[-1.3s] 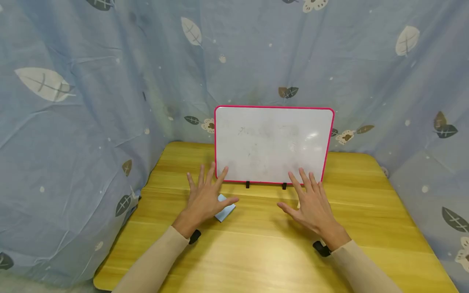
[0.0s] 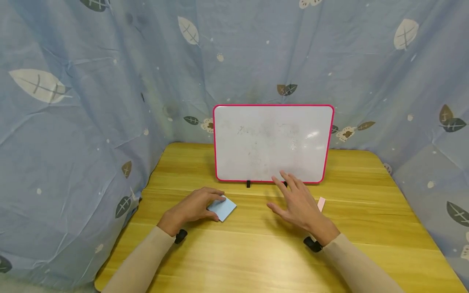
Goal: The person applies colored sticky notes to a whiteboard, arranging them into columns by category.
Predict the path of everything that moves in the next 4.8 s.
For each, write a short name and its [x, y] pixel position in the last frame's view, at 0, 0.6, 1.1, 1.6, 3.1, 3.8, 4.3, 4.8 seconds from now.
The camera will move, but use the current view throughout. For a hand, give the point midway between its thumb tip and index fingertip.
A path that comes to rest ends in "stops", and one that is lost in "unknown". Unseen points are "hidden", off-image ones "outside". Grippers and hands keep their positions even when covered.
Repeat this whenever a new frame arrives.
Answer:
blue sticky note pad: [223, 208] [228, 208] [235, 206] [244, 203] [251, 201] stops
left hand: [220, 210] [225, 208] [232, 207] [242, 206] [246, 207] [245, 206] [242, 205] [243, 200]
right hand: [268, 192] [257, 196] [245, 204] [245, 208] [250, 205] [250, 205] [248, 202] [252, 191]

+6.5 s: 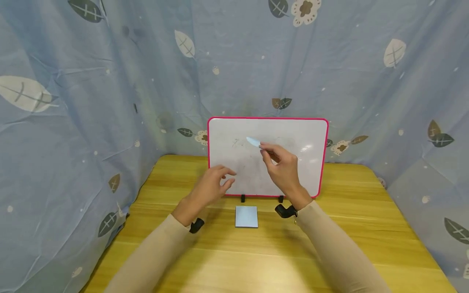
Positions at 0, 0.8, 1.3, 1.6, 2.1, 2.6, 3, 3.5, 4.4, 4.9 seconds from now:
blue sticky note: [254, 142] [245, 129] [242, 128] [241, 128] [242, 129] [242, 130] stops
left hand: [233, 179] [230, 119] [232, 117] [233, 117] [233, 118] [233, 119] [234, 119] [233, 120] [234, 120] [229, 123]
right hand: [259, 149] [246, 133] [242, 132] [242, 132] [242, 134] [242, 136] [241, 137] [233, 139] [252, 136] [259, 143]

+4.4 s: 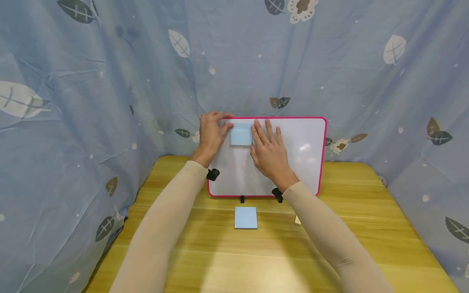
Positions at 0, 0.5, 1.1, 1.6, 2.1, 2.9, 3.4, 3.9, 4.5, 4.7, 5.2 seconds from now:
left hand: [231, 120] [226, 123] [224, 154] [236, 192] [238, 216] [239, 223] [239, 223] [239, 222] [237, 218] stops
right hand: [250, 136] [257, 143] [256, 159] [255, 175] [253, 188] [250, 205] [248, 217] [246, 225] [243, 221] stops

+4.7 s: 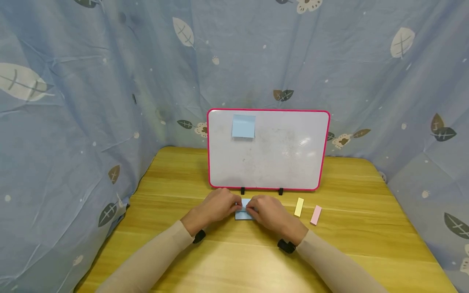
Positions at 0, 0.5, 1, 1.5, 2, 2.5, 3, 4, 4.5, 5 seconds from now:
blue sticky note: [245, 206] [245, 206] [244, 199] [247, 192] [262, 172] [262, 166] [255, 165] [246, 155] [243, 151] [242, 150]
left hand: [238, 209] [238, 208] [238, 205] [239, 202] [240, 206] [240, 209] [240, 206] [220, 137] [222, 129] [223, 128]
right hand: [245, 211] [244, 210] [248, 200] [254, 190] [265, 173] [267, 169] [260, 170] [247, 160] [243, 157] [242, 154]

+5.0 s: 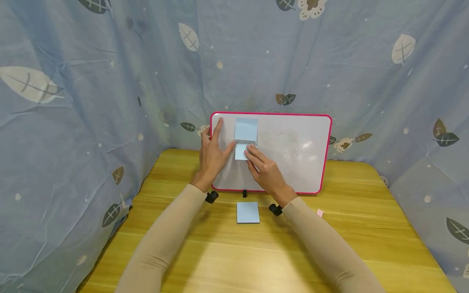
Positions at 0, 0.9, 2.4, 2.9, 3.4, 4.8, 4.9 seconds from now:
left hand: [226, 130] [227, 130] [227, 130] [227, 131] [227, 132] [234, 166] [236, 172]
right hand: [245, 157] [244, 159] [234, 161] [248, 160] [250, 160] [249, 188] [249, 191]

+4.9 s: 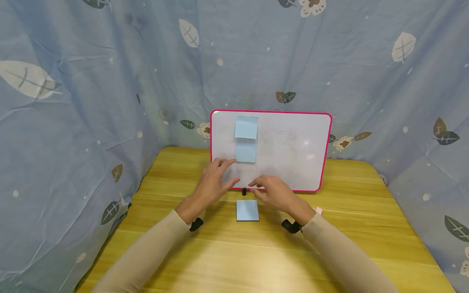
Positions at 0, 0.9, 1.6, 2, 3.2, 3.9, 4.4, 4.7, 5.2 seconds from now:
blue sticky note: hidden hidden hidden hidden [244, 206] [245, 200] [249, 197] [250, 196] [253, 190]
left hand: [236, 170] [243, 211] [242, 216] [242, 215] [241, 212] [238, 209] [240, 212] stops
right hand: [248, 190] [247, 211] [246, 216] [246, 217] [245, 210] [248, 201] [250, 197] [252, 194] [259, 188]

